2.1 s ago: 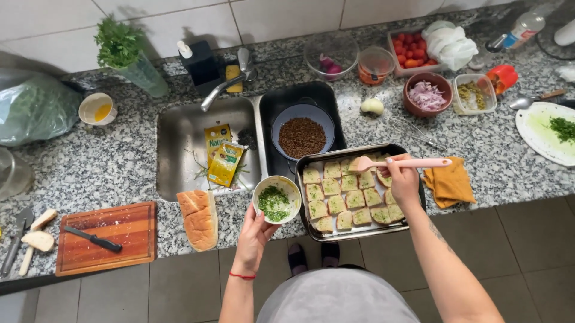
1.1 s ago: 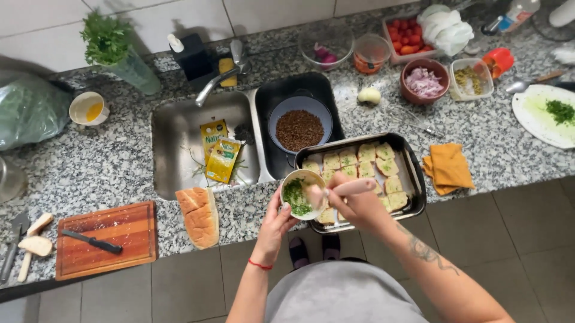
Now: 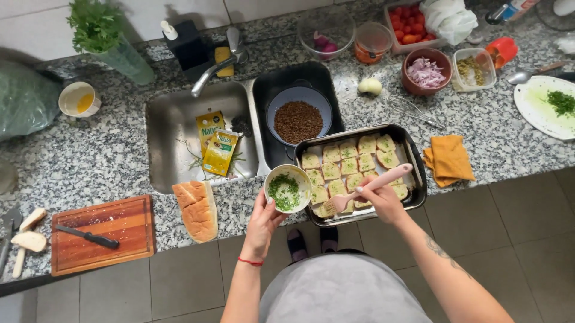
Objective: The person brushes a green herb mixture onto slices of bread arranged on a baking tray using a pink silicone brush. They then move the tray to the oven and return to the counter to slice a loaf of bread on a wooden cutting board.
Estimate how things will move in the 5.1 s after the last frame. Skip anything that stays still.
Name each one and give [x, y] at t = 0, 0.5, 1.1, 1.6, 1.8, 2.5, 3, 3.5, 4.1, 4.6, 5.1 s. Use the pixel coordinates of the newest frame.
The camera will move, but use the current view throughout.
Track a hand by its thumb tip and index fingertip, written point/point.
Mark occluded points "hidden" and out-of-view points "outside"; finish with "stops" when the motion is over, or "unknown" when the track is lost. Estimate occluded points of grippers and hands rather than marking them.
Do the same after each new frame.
pink silicone brush: [369, 187] [389, 190] [413, 167] [429, 171] [445, 181] [489, 112] [373, 90] [383, 87] [392, 90] hidden hidden
small bowl of green herb mixture: [287, 189] [287, 190] [287, 191] [290, 190] [295, 186] [355, 110] [374, 99] [374, 99] [374, 99] hidden hidden
baking tray of bread slices: [359, 175] [359, 175] [359, 175] [359, 175] [359, 175] [359, 175] [359, 175] [359, 175] [392, 192] outside hidden
left hand: [272, 198]/[269, 183] [270, 199]/[268, 184] [270, 200]/[268, 185] [274, 201]/[271, 182] [277, 194]/[274, 176] [339, 104]/[343, 109] [350, 105]/[342, 96] [305, 170]/[293, 163] [340, 200]/[332, 184] outside outside
right hand: [354, 187]/[355, 195] [376, 191]/[377, 195] [401, 162]/[400, 187] [421, 164]/[413, 187] [431, 177]/[425, 173] [481, 124]/[476, 112] [385, 96]/[384, 90] [426, 94]/[424, 93] [475, 207]/[478, 208] outside unknown

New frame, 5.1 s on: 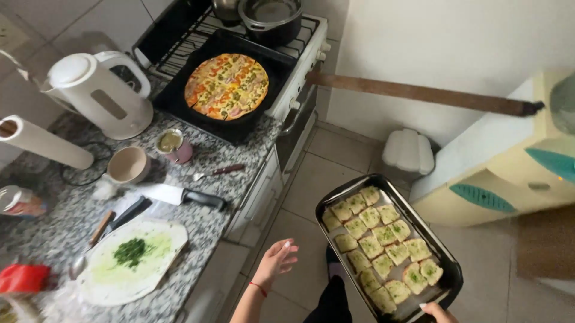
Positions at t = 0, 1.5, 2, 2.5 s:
baking tray of bread slices: hidden [351, 134] [298, 124] hidden
oven door: [298, 126] [324, 158] [338, 130] [326, 115]
left hand: [288, 240]/[294, 238] [362, 165]/[353, 164] [363, 173]/[350, 170] [342, 148]/[332, 145]

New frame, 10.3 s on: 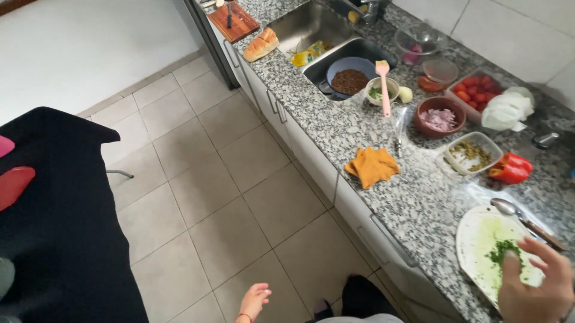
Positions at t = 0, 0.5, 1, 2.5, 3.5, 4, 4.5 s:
black-handled knife: [229, 15] [229, 15] [229, 15] [233, 12] [224, 2] [213, 6] [238, 7]
square piece of bread: hidden hidden hidden hidden hidden outside [233, 7]
right hand: [515, 252]/[530, 239] [325, 94]/[325, 93] [187, 49]/[187, 48] [225, 18]/[228, 14] [214, 11]/outside [206, 8]/[214, 0] [228, 8]/[234, 1]

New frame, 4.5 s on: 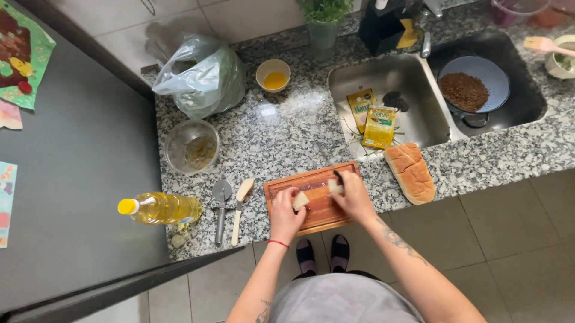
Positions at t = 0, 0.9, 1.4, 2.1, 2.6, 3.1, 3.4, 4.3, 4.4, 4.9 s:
black-handled knife: [339, 179] [351, 181] [317, 208] [322, 215] [342, 174] [391, 172] [429, 161] [319, 200] [318, 191] [314, 197]
loaf of bread: [410, 173] [410, 173] [410, 173] [410, 173] [410, 173] [410, 173] [407, 166] [292, 196] stops
wide bread slice: [300, 201] [340, 190] [340, 190] [340, 190] [341, 190] [358, 186] stops
narrow bread slice: [244, 189] [256, 187] [305, 195] [297, 199] [309, 199] [333, 185] [332, 185] [326, 186] stops
square piece of bread: [334, 187] [342, 169] stops
small piece of bread: hidden hidden hidden [317, 199] [323, 199] [343, 186] stops
left hand: [302, 210]/[298, 190] [258, 197]/[249, 186] [305, 207]/[299, 197] [301, 205]/[294, 194] [324, 214]/[316, 196] [340, 198]/[339, 174] [357, 207]/[346, 180] [304, 211]/[288, 176] [308, 212]/[291, 176] [304, 214]/[289, 182]
right hand: [332, 196]/[337, 179] [359, 201]/[353, 187] [330, 226]/[320, 213] [339, 234]/[325, 220] [334, 197]/[349, 182] [379, 186]/[395, 179] [399, 183]/[429, 170] [328, 214]/[325, 199] [330, 208]/[321, 195] [324, 216]/[317, 203]

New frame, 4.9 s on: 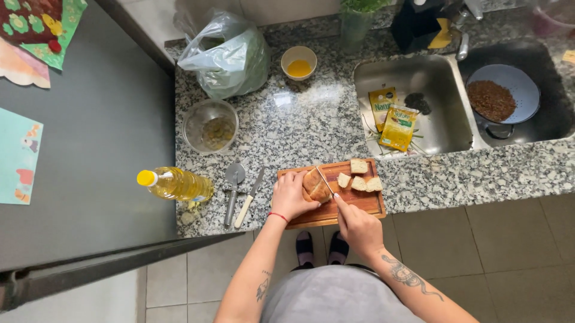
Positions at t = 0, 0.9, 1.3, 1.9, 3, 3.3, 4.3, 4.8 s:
left hand: [318, 207]/[306, 173] [318, 193]/[312, 169] stops
right hand: [341, 211]/[335, 197] [345, 213]/[338, 198] [346, 209]/[338, 197] [349, 212]/[346, 206] [333, 199]/[332, 194] [346, 220]/[344, 213] [345, 223]/[341, 208] [341, 214]/[340, 203]

